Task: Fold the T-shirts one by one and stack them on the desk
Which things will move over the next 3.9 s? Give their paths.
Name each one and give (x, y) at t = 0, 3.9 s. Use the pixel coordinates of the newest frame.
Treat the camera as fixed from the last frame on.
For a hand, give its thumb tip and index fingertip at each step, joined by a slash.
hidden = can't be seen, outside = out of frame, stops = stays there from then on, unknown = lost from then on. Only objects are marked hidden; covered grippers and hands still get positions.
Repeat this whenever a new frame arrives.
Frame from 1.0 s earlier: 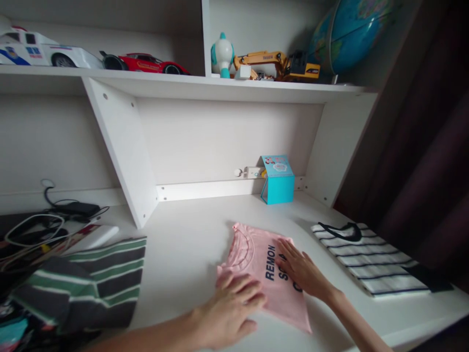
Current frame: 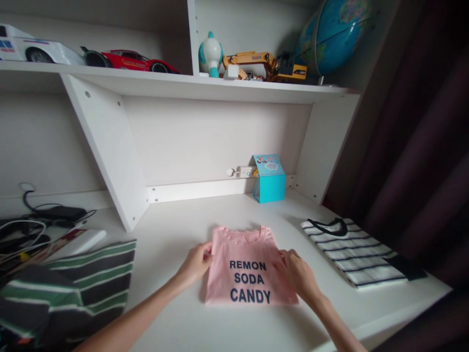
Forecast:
pink T-shirt with black lettering: (248, 268) (349, 246)
green and charcoal striped T-shirt: (73, 288) (86, 294)
left hand: (211, 257)/(216, 247) (116, 247)/(115, 249)
right hand: (280, 259)/(278, 259) (298, 237)/(296, 231)

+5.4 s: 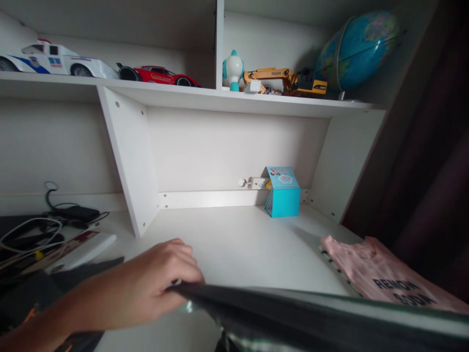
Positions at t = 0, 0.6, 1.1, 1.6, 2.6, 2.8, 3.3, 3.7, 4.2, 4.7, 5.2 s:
green and charcoal striped T-shirt: (308, 321) (268, 162) (247, 291) (247, 291) (238, 285) (236, 286) (245, 288) stops
left hand: (198, 285)/(191, 310) (169, 124)/(175, 119) (216, 300)/(226, 297) (205, 236)/(200, 228) (167, 230)/(171, 223) (185, 221)/(186, 215) (215, 234)/(210, 224) unknown

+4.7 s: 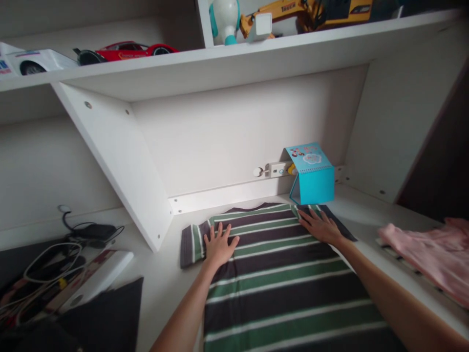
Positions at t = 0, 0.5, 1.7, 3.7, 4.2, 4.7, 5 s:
green and charcoal striped T-shirt: (275, 274) (275, 274) (275, 274) (298, 296) (304, 292) (300, 285) (287, 278)
right hand: (302, 222)/(302, 212) (298, 215)/(298, 210) (292, 217)/(296, 209) unknown

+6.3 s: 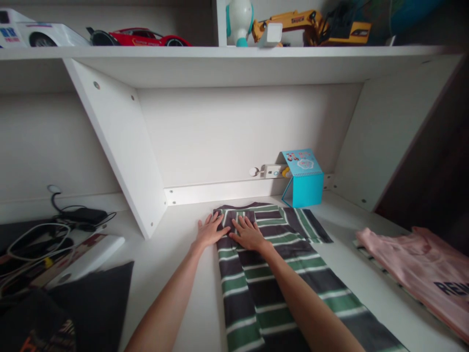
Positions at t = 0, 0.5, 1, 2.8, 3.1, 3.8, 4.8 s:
green and charcoal striped T-shirt: (273, 274) (281, 276) (270, 281) (263, 285) (264, 282) stops
left hand: (230, 229)/(225, 216) (230, 229)/(226, 217) (228, 226)/(227, 216) (233, 211)/(232, 215) (240, 215)/(238, 211) (263, 229)/(249, 215) (263, 225)/(249, 216)
right hand: (230, 235)/(233, 221) (313, 224)/(321, 223) (270, 211)/(268, 207) unknown

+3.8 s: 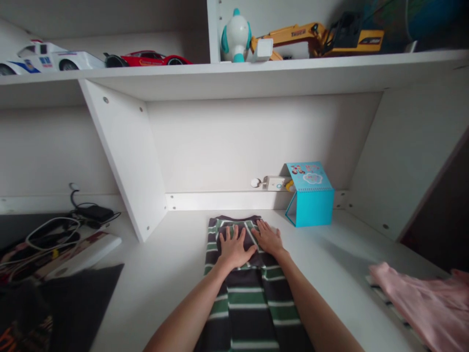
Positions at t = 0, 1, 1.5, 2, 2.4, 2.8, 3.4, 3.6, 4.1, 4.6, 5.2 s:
green and charcoal striped T-shirt: (247, 284) (247, 284) (247, 284) (256, 338) (256, 289) (254, 275) (257, 274) (265, 217) (259, 304) (268, 283) (285, 319)
left hand: (256, 246)/(244, 228) (255, 241)/(245, 229) outside outside (225, 254)/(230, 246) (226, 237)/(226, 233) (227, 232)/(226, 226) (225, 204)/(225, 197) (226, 333)/(240, 317) outside/(249, 331) (258, 296)/(239, 257)

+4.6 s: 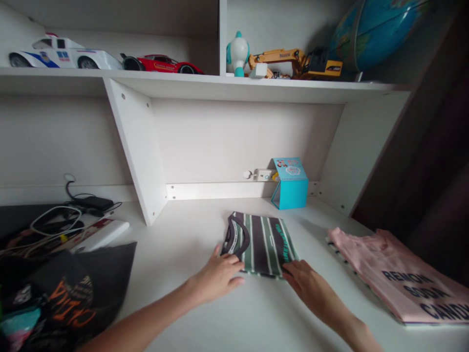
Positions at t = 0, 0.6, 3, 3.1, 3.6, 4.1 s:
green and charcoal striped T-shirt: (259, 245) (272, 269) (278, 257) (278, 257) (271, 258) (343, 244)
left hand: (243, 282)/(248, 272) (253, 252)/(237, 231) (339, 264)/(328, 256) (302, 250)/(296, 246) (242, 261)/(236, 262) (306, 239)/(301, 218)
right hand: (284, 277)/(279, 274) (276, 240)/(276, 226) (415, 267)/(409, 259) (377, 266)/(368, 260) (297, 261)/(296, 257) (372, 238)/(356, 229)

